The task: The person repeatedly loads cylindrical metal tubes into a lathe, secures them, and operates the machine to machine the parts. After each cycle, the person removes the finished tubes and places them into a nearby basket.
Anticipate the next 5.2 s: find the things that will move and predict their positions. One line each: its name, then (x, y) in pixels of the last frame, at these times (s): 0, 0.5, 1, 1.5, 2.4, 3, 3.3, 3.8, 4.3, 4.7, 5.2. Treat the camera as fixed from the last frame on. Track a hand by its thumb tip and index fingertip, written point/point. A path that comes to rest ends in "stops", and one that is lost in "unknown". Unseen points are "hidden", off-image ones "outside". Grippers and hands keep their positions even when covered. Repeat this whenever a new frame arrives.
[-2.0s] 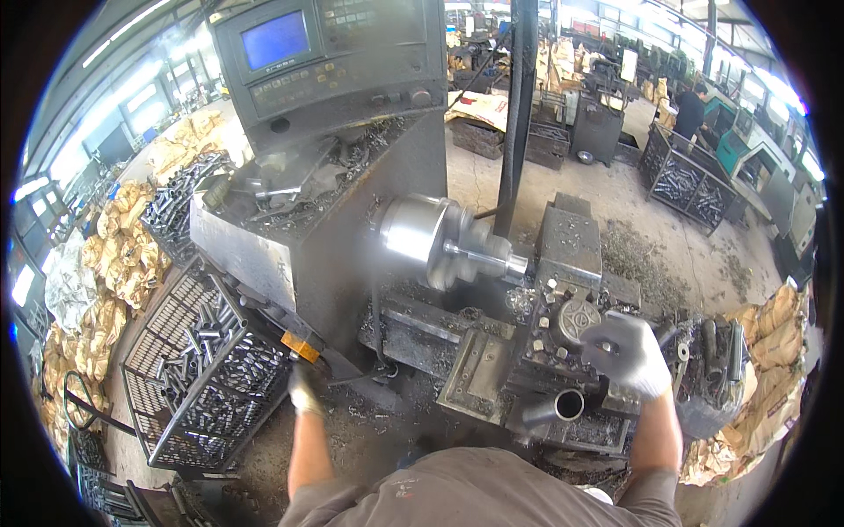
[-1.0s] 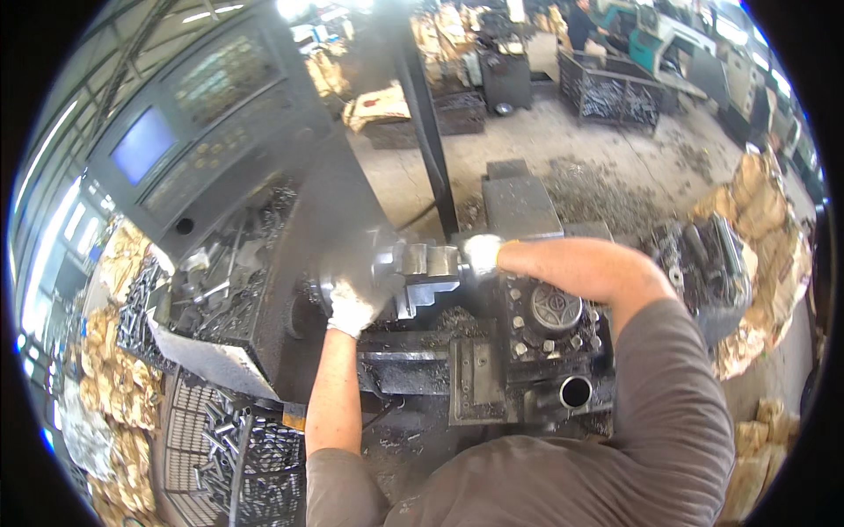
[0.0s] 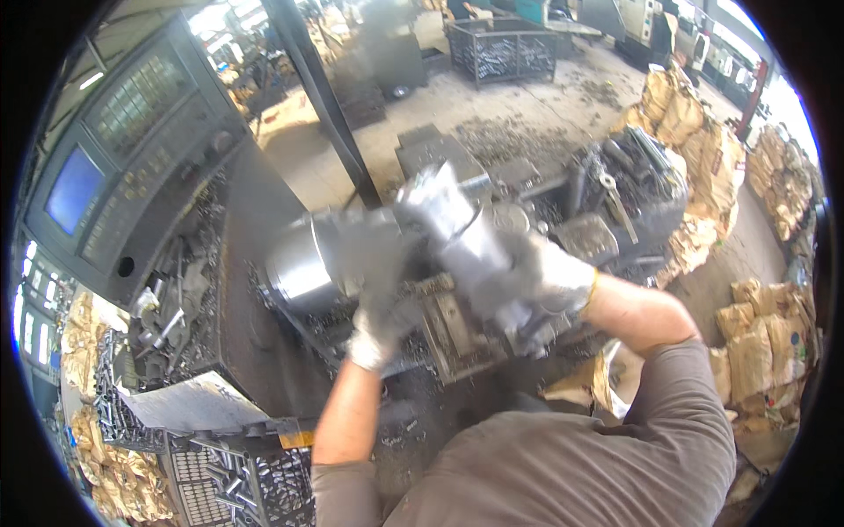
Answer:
shiny metal tube: (468, 250) (489, 362) hidden hidden hidden hidden hidden hidden hidden hidden hidden
shiny metal tube: (541, 315) (541, 315) (542, 315) (409, 382) (415, 227) (412, 224) (402, 225) (402, 225) hidden hidden hidden
metal split sleeve half: (472, 258) (446, 378) (446, 382) hidden hidden hidden hidden hidden hidden hidden hidden
metal split sleeve half: hidden hidden (466, 349) (455, 333) hidden hidden hidden hidden hidden hidden hidden
left hand: (423, 295)/(410, 242) (431, 356)/(447, 347) (413, 354)/(449, 354) (373, 349)/(401, 350) (329, 457)/(333, 449) (303, 453)/(311, 455) (286, 449)/(266, 447) (215, 198)/(184, 173) (431, 522)/(426, 520) (664, 507)/(672, 504) outside
right hand: (468, 290)/(468, 264) (518, 401)/(523, 390) (553, 337)/(557, 310) (458, 350)/(462, 332) (441, 241)/(428, 226) (426, 224)/(405, 196) (500, 248)/(483, 232) (510, 369)/(502, 354) (451, 458)/(441, 451) outside outside

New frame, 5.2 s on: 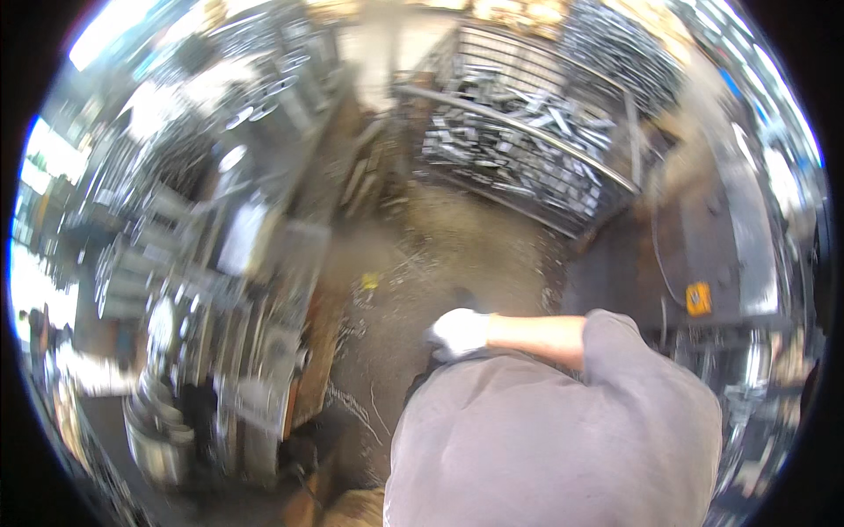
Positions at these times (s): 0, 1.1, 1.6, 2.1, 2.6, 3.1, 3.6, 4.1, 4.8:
shiny metal tube: (158, 357) (158, 357) (158, 357) (158, 357) (158, 357) (158, 357) (158, 357) (167, 344) (204, 451)
shiny metal tube: hidden hidden (543, 134) (426, 151) (244, 440) (197, 395) (186, 401) stops
shiny metal tube: hidden hidden (552, 137) (454, 157) (245, 339) (224, 351) stops
left hand: (283, 489)/(281, 493) (507, 121)/(500, 126) (509, 124)/(505, 122) (442, 188)/(435, 177) (275, 432)/(239, 440) (230, 383)/(191, 378) (173, 425)/(136, 420) (154, 423)/(124, 414) (219, 442)/(205, 426)
right hand: (442, 354)/(438, 343) (553, 192)/(556, 196) (550, 144)/(549, 143) (483, 137)/(477, 112) (256, 341)/(251, 331) (166, 346)/(158, 332) (85, 317)/(69, 307) (186, 341)/(187, 335) (233, 428)/(193, 406)

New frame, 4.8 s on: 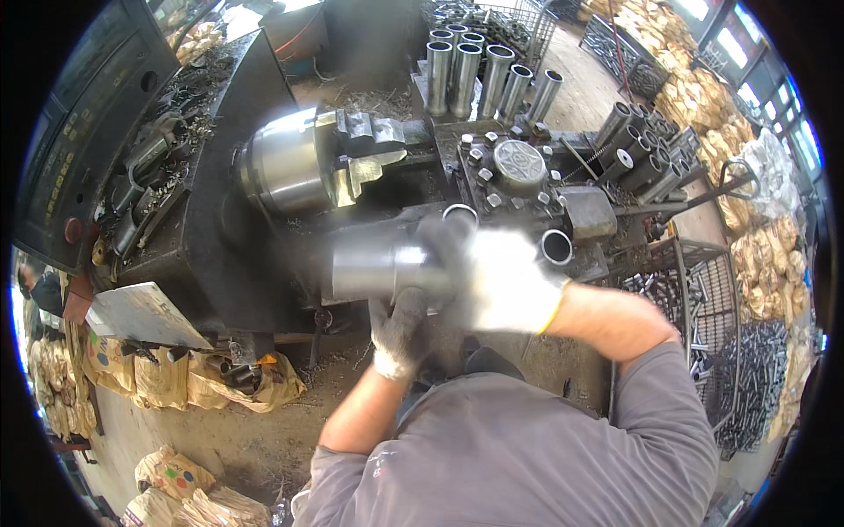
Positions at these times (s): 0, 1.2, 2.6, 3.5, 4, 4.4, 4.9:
shiny metal tube: (396, 267) (600, 181) (601, 186) (601, 186) (601, 186) (601, 186) (599, 165)
shiny metal tube: (459, 220) (403, 236) (423, 140) (417, 135) (414, 144) stops
left hand: (415, 281)/(394, 242) (407, 235)/(373, 218) (355, 290)/(350, 283) (245, 371)/(260, 374) (124, 197)/(99, 180) (157, 224)/(130, 213) (435, 435)/(425, 430)
right hand: (444, 290)/(436, 228) (582, 205)/(597, 187) (452, 135)/(437, 119) (425, 151)/(420, 127) (637, 210)/(638, 189) (637, 245)/(641, 228) (568, 161)/(580, 143)

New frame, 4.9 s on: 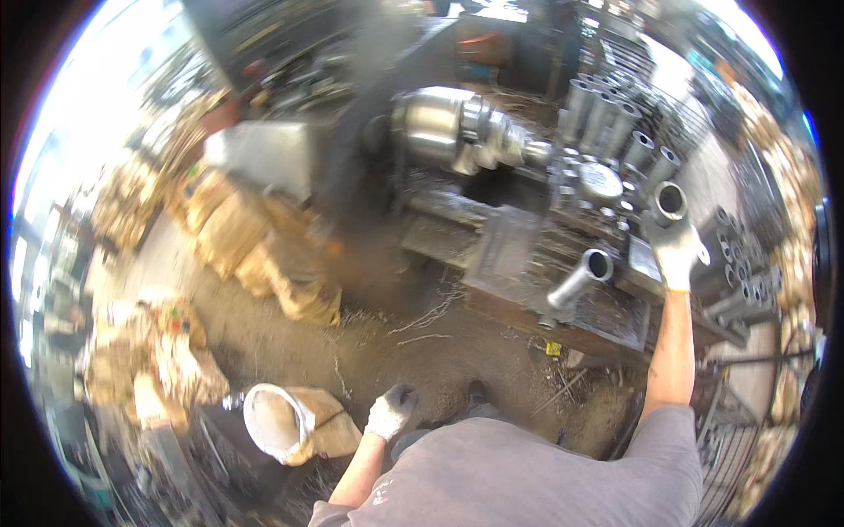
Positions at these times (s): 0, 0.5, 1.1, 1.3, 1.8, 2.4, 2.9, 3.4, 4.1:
shiny metal tube: (666, 215) (249, 480) outside stops
left hand: (417, 395)/(412, 390) (356, 517)/(357, 515) outside outside outside outside unknown
right hand: (650, 215)/(666, 207) (272, 460)/(252, 445) outside outside outside outside outside unknown

